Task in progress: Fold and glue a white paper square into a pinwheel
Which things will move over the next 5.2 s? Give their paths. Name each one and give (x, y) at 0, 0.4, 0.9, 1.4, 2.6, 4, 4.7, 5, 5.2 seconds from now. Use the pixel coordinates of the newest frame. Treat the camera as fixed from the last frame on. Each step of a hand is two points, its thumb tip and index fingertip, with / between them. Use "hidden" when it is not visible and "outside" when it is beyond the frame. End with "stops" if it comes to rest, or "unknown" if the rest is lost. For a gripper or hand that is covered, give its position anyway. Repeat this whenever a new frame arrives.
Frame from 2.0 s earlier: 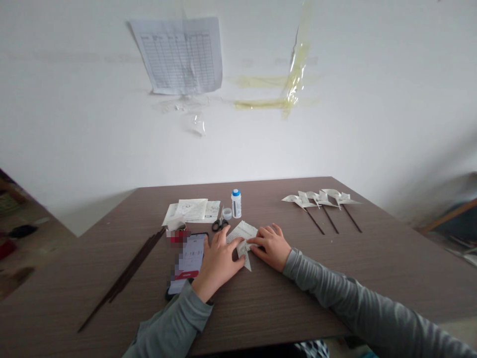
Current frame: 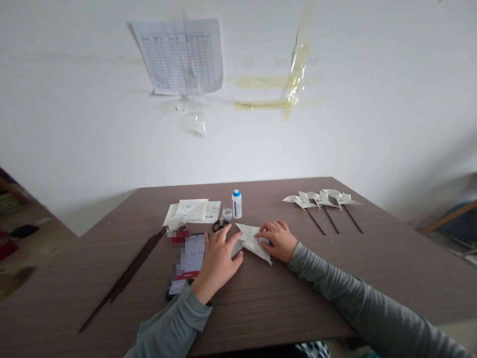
glue bottle with blue top: (237, 204) (237, 204) (237, 204) (237, 204) (237, 204) (237, 204) (264, 208) stops
left hand: (235, 251)/(241, 234) (240, 247)/(244, 239) (239, 251)/(242, 242) (239, 253)/(239, 240) (237, 254)/(236, 240) stops
right hand: (260, 242)/(252, 238) (258, 245)/(251, 237) (257, 246)/(246, 243) (256, 246)/(244, 244) (256, 247)/(248, 244) (252, 212)/(231, 207) (270, 213)/(258, 206) (270, 214)/(259, 206) (269, 210)/(263, 202)

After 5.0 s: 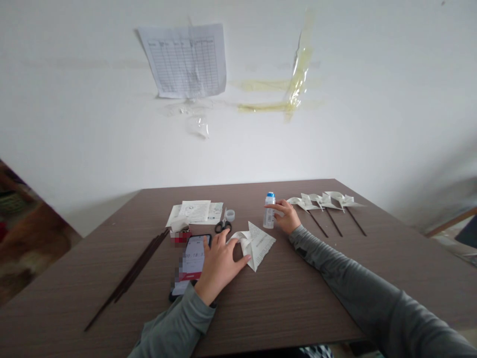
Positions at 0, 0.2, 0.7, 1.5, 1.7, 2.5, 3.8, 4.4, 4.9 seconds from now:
glue bottle with blue top: (269, 211) (270, 208) (267, 211) (255, 224) (255, 223) (268, 209) (263, 212) (263, 211) (253, 207)
right hand: (273, 215)/(262, 207) (272, 211)/(266, 203) (256, 216)/(259, 217) (248, 230)/(256, 231) (249, 230)/(256, 232) (256, 214)/(259, 210) (261, 216)/(272, 215) (260, 219)/(263, 211) (249, 213)/(253, 207)

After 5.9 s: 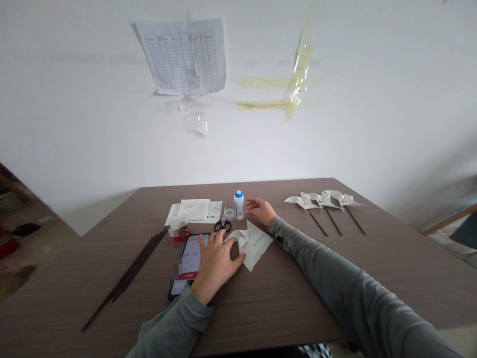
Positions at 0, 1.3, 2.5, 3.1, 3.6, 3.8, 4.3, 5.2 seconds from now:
left hand: (237, 253)/(236, 243) (241, 252)/(239, 242) (242, 254)/(240, 239) (241, 253)/(241, 237) (247, 251)/(251, 236) (247, 252)/(252, 239) stops
right hand: (244, 213)/(243, 204) (252, 263)/(254, 251) (257, 240)/(255, 242) stops

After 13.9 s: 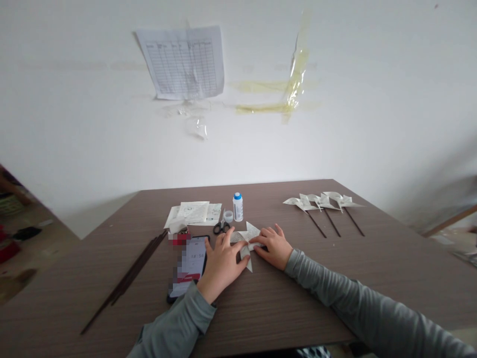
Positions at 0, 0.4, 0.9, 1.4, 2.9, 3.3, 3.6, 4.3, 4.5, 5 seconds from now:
left hand: (241, 257)/(246, 246) (241, 257)/(246, 245) (240, 257)/(246, 245) (241, 256)/(246, 240) (239, 256)/(244, 245) (234, 254)/(243, 238) (232, 251)/(239, 235) (233, 251)/(238, 243) stops

